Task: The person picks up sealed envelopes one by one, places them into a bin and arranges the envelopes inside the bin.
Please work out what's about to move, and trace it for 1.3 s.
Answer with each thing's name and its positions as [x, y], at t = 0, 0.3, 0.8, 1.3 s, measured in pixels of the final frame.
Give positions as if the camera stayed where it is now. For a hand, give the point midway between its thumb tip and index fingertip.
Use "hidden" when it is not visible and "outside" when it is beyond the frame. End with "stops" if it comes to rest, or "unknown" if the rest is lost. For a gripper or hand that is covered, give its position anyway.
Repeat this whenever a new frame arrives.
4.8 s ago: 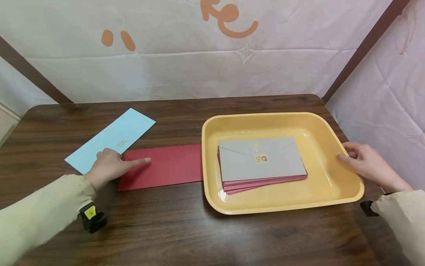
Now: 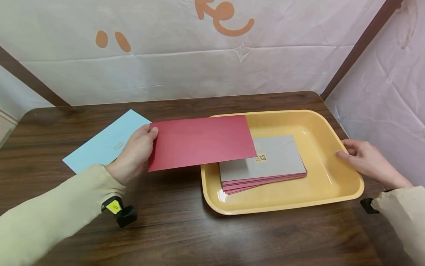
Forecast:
red envelope: [201, 142] [215, 144] [237, 147] [259, 148]
left hand: [151, 129] [166, 130] [190, 132] [214, 132]

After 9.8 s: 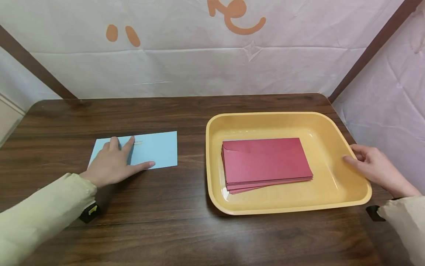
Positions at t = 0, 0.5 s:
left hand: [134, 150] [118, 134]

